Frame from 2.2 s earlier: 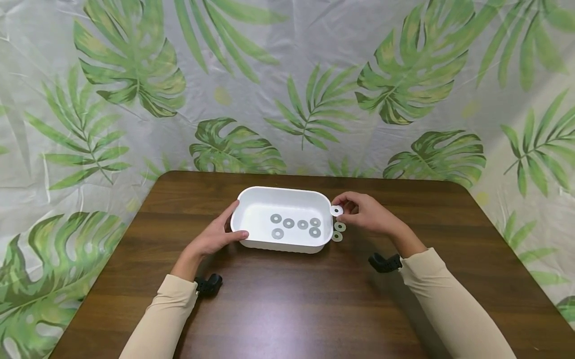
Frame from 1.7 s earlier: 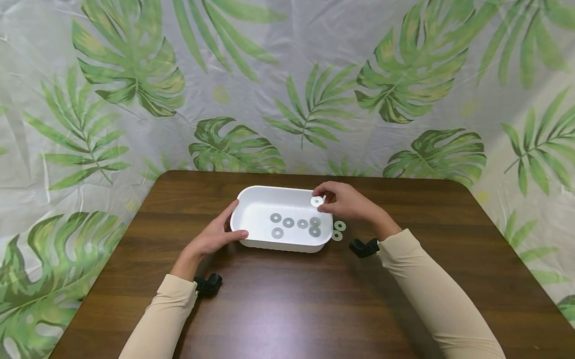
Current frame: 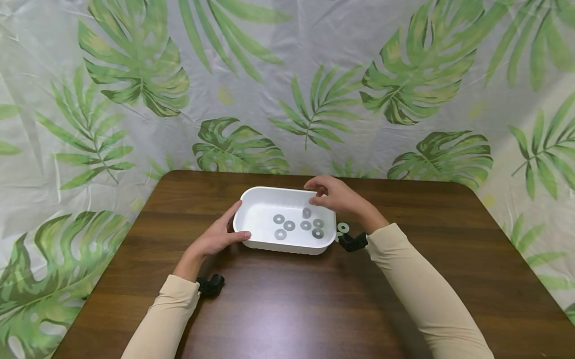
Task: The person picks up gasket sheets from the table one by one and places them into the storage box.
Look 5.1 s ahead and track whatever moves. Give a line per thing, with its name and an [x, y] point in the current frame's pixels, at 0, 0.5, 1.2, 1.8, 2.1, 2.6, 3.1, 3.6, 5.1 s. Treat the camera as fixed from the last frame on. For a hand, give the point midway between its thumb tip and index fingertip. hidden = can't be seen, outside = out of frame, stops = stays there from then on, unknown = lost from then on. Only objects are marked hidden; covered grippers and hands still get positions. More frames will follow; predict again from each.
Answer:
gray ring gasket: [343, 227] [343, 227] [343, 227] [343, 227] [343, 227] [343, 227] [345, 225] [345, 226] [337, 199]
right hand: [312, 194] [345, 203] [357, 221] [347, 224] [345, 226] [347, 226] [347, 224] [347, 227] [339, 200]

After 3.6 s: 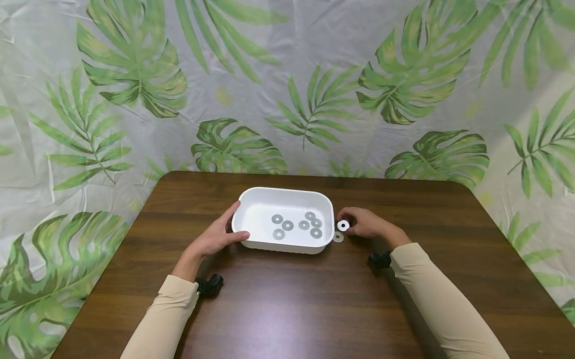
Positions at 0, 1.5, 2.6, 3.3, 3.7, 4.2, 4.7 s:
gray ring gasket: [343, 225] [335, 198] [274, 203] [280, 236] stops
right hand: [345, 227] [336, 199] [277, 204] [280, 201] [299, 198] [326, 205] [342, 211]

